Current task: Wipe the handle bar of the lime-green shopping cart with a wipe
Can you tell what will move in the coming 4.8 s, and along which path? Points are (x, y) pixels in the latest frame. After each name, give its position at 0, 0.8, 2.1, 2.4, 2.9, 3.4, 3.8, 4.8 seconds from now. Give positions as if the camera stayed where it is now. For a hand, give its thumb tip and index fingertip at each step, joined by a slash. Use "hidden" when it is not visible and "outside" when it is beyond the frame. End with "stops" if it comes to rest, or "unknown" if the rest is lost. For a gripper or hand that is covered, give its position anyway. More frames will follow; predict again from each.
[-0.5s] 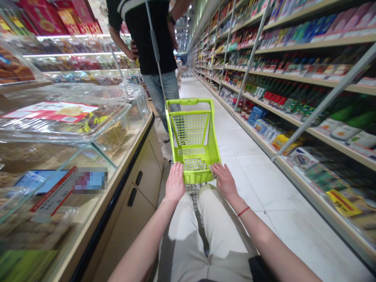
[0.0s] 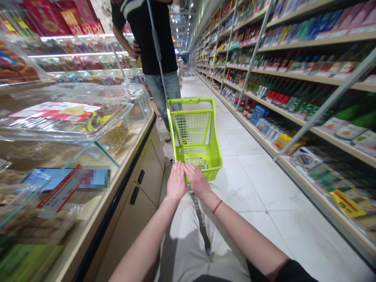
right hand: (191, 176)/(182, 168) (193, 177)/(183, 169) (219, 177)/(209, 166) (202, 178)/(193, 168) (216, 177)/(205, 167) (194, 176)/(186, 167) (211, 176)/(200, 167) (218, 177)/(206, 167)

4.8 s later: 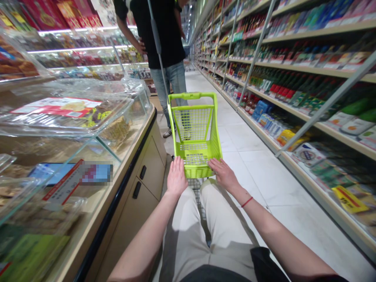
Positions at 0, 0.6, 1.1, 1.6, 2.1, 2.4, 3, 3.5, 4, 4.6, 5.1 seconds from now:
lime-green shopping cart: (194, 137) (194, 137) (192, 138) (196, 139) (204, 138) (208, 137) (210, 138) stops
left hand: (182, 176)/(182, 160) (194, 181)/(196, 161) (193, 181)/(194, 164) (177, 176)/(180, 161) (179, 174)/(182, 157) (177, 173)/(185, 159) (175, 169)/(177, 151) (180, 169)/(179, 150) (179, 169)/(176, 151) (180, 170)/(178, 151) (176, 169)/(175, 154)
right hand: (219, 172)/(206, 163) (221, 169)/(210, 162) (211, 171)/(202, 165) (192, 173)/(185, 168) (190, 169)/(182, 165) (204, 161)/(195, 159) (196, 153)/(192, 151) (184, 157)/(179, 150) (199, 154)/(193, 148) (186, 156)/(182, 149) (201, 152)/(196, 147)

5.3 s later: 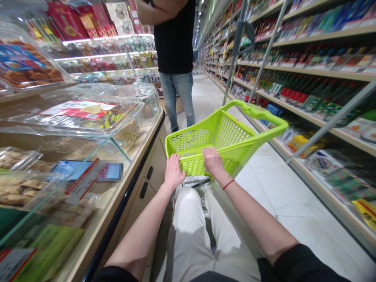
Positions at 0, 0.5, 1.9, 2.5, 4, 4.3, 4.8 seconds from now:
lime-green shopping cart: (217, 144) (217, 144) (215, 143) (213, 144) (209, 145) stops
left hand: (181, 171)/(180, 156) (183, 170)/(178, 155) (181, 172)/(179, 157) (197, 170)/(196, 151) (196, 172)/(196, 156) stops
right hand: (206, 156)/(202, 150) (178, 162)/(176, 156) (211, 154)/(206, 149) (204, 156)/(200, 151) (233, 148)/(227, 141) (219, 153)/(215, 146) (232, 150)/(224, 144)

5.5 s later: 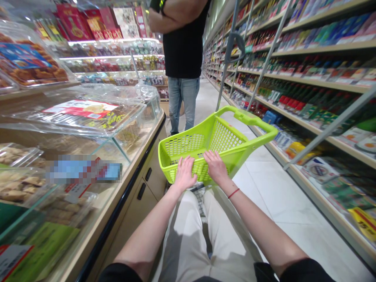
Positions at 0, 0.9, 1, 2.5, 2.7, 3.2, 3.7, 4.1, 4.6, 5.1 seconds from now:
left hand: (194, 175)/(195, 160) (199, 174)/(201, 155) (203, 174)/(205, 155) (202, 174)/(207, 157) (203, 174)/(207, 157) (202, 174)/(208, 157) (207, 172)/(211, 156) stops
right hand: (210, 164)/(203, 155) (225, 155)/(220, 148) (215, 158)/(210, 152) (247, 148)/(241, 140) (238, 152)/(233, 144) (245, 150)/(237, 144) (253, 150)/(245, 140) (226, 161)/(215, 153) (259, 150)/(251, 139) (240, 157)/(230, 149)

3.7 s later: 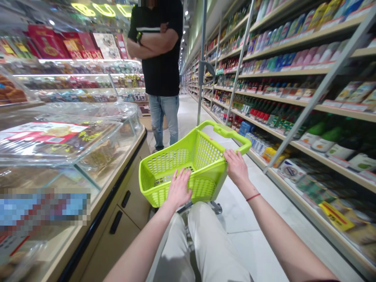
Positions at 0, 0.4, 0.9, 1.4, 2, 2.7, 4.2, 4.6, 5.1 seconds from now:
left hand: (189, 189)/(192, 171) (188, 188)/(192, 173) (188, 189)/(192, 173) (188, 190)/(192, 174) (200, 188)/(201, 171) (200, 188)/(201, 173) stops
right hand: (230, 161)/(222, 153) (206, 175)/(196, 167) (235, 160)/(227, 151) (219, 169)/(209, 162) (232, 162)/(224, 156) (223, 170)/(213, 164) (234, 170)/(225, 160) (242, 166)/(230, 159) (232, 172)/(224, 159)

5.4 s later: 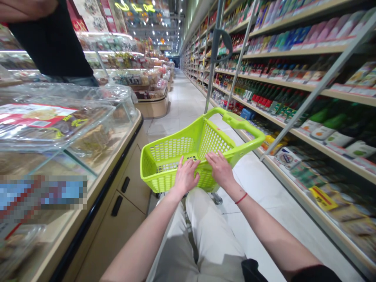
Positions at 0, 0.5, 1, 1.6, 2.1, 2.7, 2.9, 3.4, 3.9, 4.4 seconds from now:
left hand: (197, 173)/(201, 162) (197, 173)/(201, 162) (197, 174)/(201, 161) (198, 174)/(202, 162) (197, 174)/(201, 162) (187, 177)/(188, 162) (188, 176)/(190, 164) (186, 177)/(188, 166) (185, 178)/(185, 166) (186, 178)/(185, 168)
right hand: (214, 165)/(204, 157) (257, 147)/(249, 138) (220, 163)/(211, 154) (256, 148)/(247, 139) (215, 165)/(205, 157) (236, 156)/(228, 147) (212, 167)/(203, 157) (231, 160)/(220, 152) (201, 167)/(195, 159) (221, 165)/(210, 158)

